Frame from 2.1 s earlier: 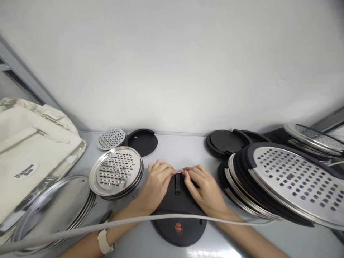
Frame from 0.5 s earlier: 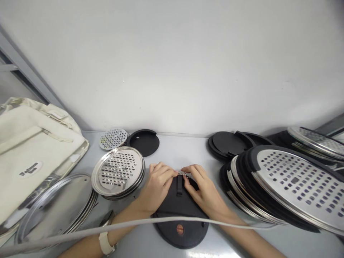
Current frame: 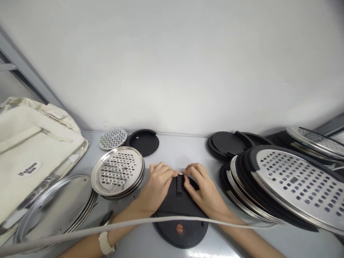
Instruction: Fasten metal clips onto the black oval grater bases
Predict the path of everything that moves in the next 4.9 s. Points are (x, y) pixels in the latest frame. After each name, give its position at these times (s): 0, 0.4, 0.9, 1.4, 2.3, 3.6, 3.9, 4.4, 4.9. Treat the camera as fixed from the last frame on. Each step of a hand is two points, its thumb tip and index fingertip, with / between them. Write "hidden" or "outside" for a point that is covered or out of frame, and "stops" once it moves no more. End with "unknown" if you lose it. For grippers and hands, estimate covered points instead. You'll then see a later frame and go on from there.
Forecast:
left hand: (174, 175)/(179, 179) (174, 174)/(178, 180) (176, 175)/(182, 180) (175, 175)/(181, 180) (176, 175)/(180, 180) (172, 180)/(184, 172) (171, 180)/(180, 162) (175, 181)/(180, 162) (184, 194)/(183, 165)

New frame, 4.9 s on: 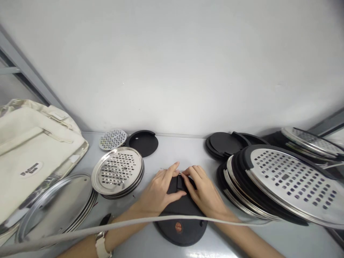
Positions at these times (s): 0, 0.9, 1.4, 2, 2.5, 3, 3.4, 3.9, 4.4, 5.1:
left hand: (182, 192)/(181, 164) (185, 195)/(182, 166) (183, 194)/(182, 167) (178, 188)/(181, 164) (179, 187)/(184, 169) (180, 188)/(184, 172) (181, 188)/(184, 173) (181, 189)/(185, 173) (182, 191)/(187, 172) (180, 197)/(189, 175)
right hand: (186, 176)/(184, 179) (186, 176)/(184, 180) (186, 176)/(184, 181) (186, 177)/(185, 179) (188, 175)/(186, 177) (186, 176)/(182, 177) (187, 175)/(185, 177) (188, 174)/(187, 180) (189, 176)/(186, 180) (187, 181)/(189, 186)

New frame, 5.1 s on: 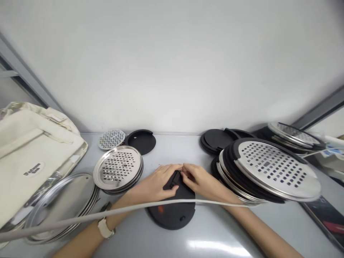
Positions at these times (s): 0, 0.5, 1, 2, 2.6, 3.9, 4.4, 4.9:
black round grater base with orange sticker: (171, 199) (170, 203) (170, 206) (171, 205) stops
small metal clip with ring: (182, 169) (181, 175) (185, 183) (187, 182) (186, 181) (186, 182) (186, 180) (188, 183)
left hand: (177, 188)/(185, 168) (178, 192)/(186, 176) (178, 194)/(187, 173) (181, 190)/(188, 182) stops
right hand: (183, 174)/(185, 178) (182, 179)/(188, 183) (186, 185)/(190, 191) (189, 183)/(191, 186) (188, 186)/(189, 187) (190, 183)/(190, 189) (190, 185)/(190, 190) (190, 186)/(191, 190)

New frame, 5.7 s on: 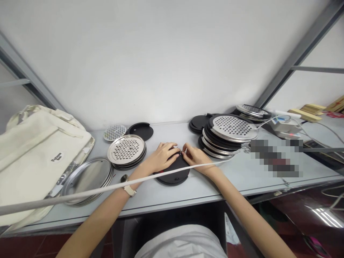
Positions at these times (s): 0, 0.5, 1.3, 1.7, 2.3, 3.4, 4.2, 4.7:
left hand: (177, 156)/(182, 152) (177, 155)/(181, 152) (177, 156)/(180, 147) (179, 158)/(184, 149) (178, 159)/(182, 141) (179, 157)/(184, 143) stops
right hand: (183, 154)/(183, 153) (187, 157)/(184, 154) (185, 154)/(185, 155) (185, 153)/(185, 155) (183, 155)/(185, 157) (184, 158)/(186, 160) stops

